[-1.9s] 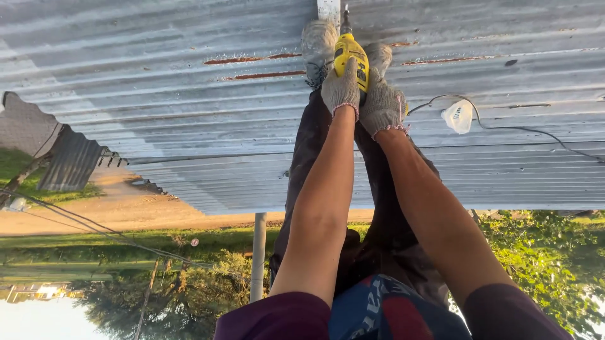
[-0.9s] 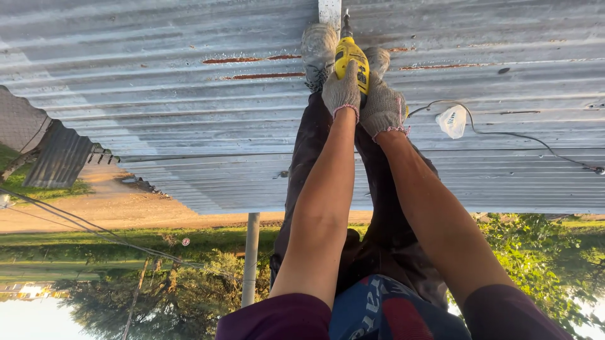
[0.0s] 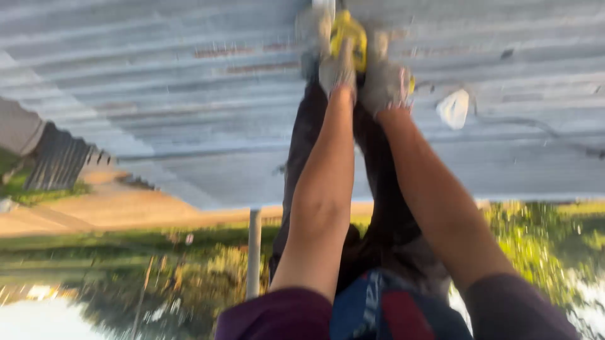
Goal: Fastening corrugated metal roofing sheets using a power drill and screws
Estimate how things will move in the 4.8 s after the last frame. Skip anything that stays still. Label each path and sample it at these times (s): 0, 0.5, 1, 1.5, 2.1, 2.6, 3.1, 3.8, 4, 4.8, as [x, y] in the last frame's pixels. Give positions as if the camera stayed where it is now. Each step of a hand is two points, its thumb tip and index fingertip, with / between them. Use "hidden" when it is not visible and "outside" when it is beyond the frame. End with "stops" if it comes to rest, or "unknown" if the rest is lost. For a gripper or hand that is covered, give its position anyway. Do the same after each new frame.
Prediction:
yellow corded power drill: [347, 38] [349, 50] [378, 136] [372, 199] [358, 236] [349, 236] [334, 230] [325, 184] [326, 183] [321, 178]
left hand: [348, 39]/[344, 52] [352, 49]/[349, 65] [393, 151]/[364, 134] [384, 219]/[363, 199] [372, 258]/[358, 240] [357, 255]/[343, 237] [343, 244]/[328, 229] [334, 194]/[321, 185] [334, 193]/[323, 185] [330, 184]/[318, 178]
right hand: [356, 77]/[368, 44] [357, 91]/[374, 52] [359, 193]/[386, 157] [341, 234]/[370, 208] [328, 245]/[348, 233] [321, 249]/[335, 239] [316, 245]/[326, 234] [311, 194]/[317, 188] [311, 194]/[317, 188] [307, 192]/[316, 183]

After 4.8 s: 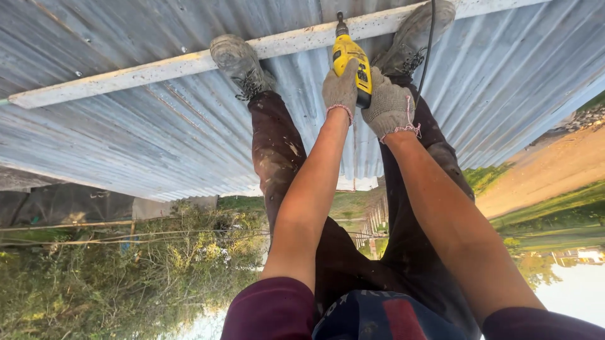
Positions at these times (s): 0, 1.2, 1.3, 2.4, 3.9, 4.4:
yellow corded power drill: [351, 62] [354, 57] [354, 59] [356, 49] [293, 104] [262, 130]
left hand: [353, 60]/[351, 68] [353, 56]/[359, 65] [359, 52]/[359, 63] [356, 46]/[363, 56] [292, 104]/[297, 105] [274, 124]/[274, 118]
right hand: [366, 102]/[371, 71] [377, 87]/[377, 71] [377, 91]/[377, 69] [383, 86]/[382, 65] [325, 149]/[320, 108] [274, 194]/[281, 153]

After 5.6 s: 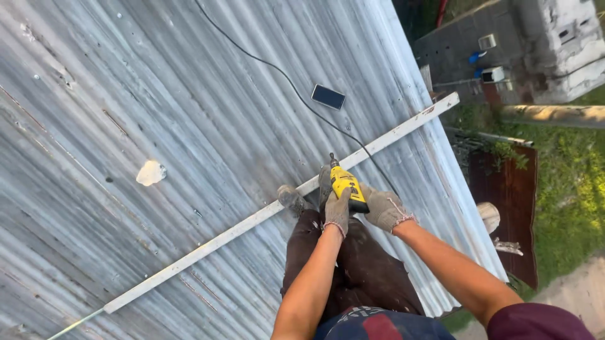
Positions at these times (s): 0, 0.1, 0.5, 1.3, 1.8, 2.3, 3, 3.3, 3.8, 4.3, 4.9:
yellow corded power drill: [346, 185] [341, 184] [332, 196] [332, 178] [333, 173] [333, 173] [333, 174] [333, 178] [386, 143] [437, 132] [443, 122]
left hand: [357, 182]/[348, 183] [352, 182]/[344, 184] [336, 191]/[334, 196] [331, 178]/[335, 182] [337, 169]/[336, 177] [334, 170]/[335, 176] [337, 167]/[337, 176] [338, 173]/[336, 180] [397, 143]/[378, 146] [457, 132]/[436, 136] [457, 125]/[441, 131]
right hand: [360, 201]/[364, 194] [352, 198]/[358, 188] [346, 208]/[348, 201] [351, 191]/[344, 177] [346, 189]/[343, 175] [352, 186]/[345, 176] [350, 182]/[347, 178] [352, 188]/[346, 178] [407, 162]/[403, 152] [436, 161]/[445, 146] [443, 145]/[448, 136]

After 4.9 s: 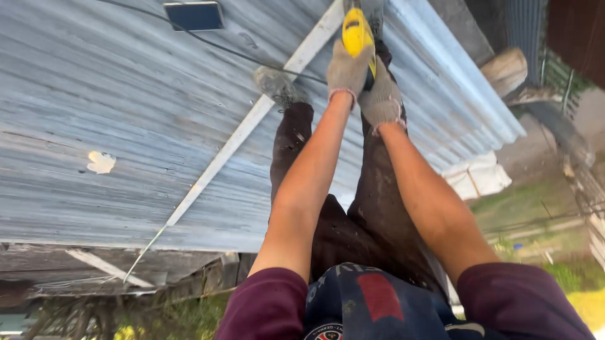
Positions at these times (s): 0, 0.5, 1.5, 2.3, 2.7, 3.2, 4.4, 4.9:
yellow corded power drill: [356, 36] outside outside outside outside outside [324, 33] [311, 124]
left hand: [369, 50]/[355, 54] outside outside outside outside outside [329, 17]/[305, 27] [268, 74]/[290, 71]
right hand: [361, 80]/[374, 52] [365, 35]/[379, 13] [352, 27]/[357, 20] [352, 28]/[360, 12] [352, 34]/[361, 18] [352, 34]/[363, 15] [321, 72]/[339, 46] [349, 140]/[329, 106]

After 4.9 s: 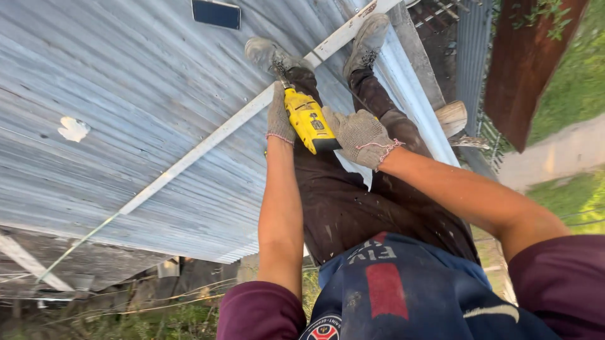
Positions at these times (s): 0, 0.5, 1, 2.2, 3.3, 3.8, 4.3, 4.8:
yellow corded power drill: [308, 121] [266, 152] [227, 135] outside outside outside outside outside
left hand: [282, 76]/[297, 78] [220, 125]/[244, 123] [182, 107]/[206, 104] unknown
right hand: [336, 138]/[325, 109] [308, 171]/[282, 141] [252, 152]/[218, 121] unknown

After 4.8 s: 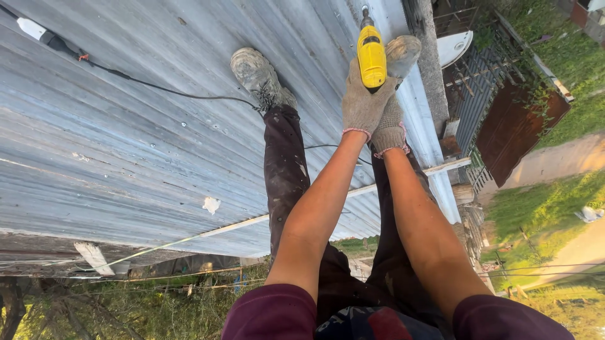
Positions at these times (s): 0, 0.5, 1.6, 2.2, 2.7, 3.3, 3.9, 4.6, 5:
yellow corded power drill: [372, 55] [373, 59] [379, 55] [374, 66] [290, 143] [216, 232] [196, 243] [183, 176] [181, 162]
left hand: [393, 80]/[365, 60] [396, 78]/[369, 60] [399, 76]/[371, 58] [392, 92]/[372, 74] [302, 174]/[286, 150] [203, 257]/[228, 220] [179, 252]/[215, 220] [170, 196]/[184, 175] [166, 180]/[181, 162]
right hand: [360, 115]/[376, 107] [365, 114]/[381, 106] [368, 110]/[386, 101] [362, 122]/[381, 112] [319, 179]/[337, 150] [254, 256]/[233, 217] [211, 276]/[195, 241] [201, 185]/[185, 163] [197, 165]/[178, 148]

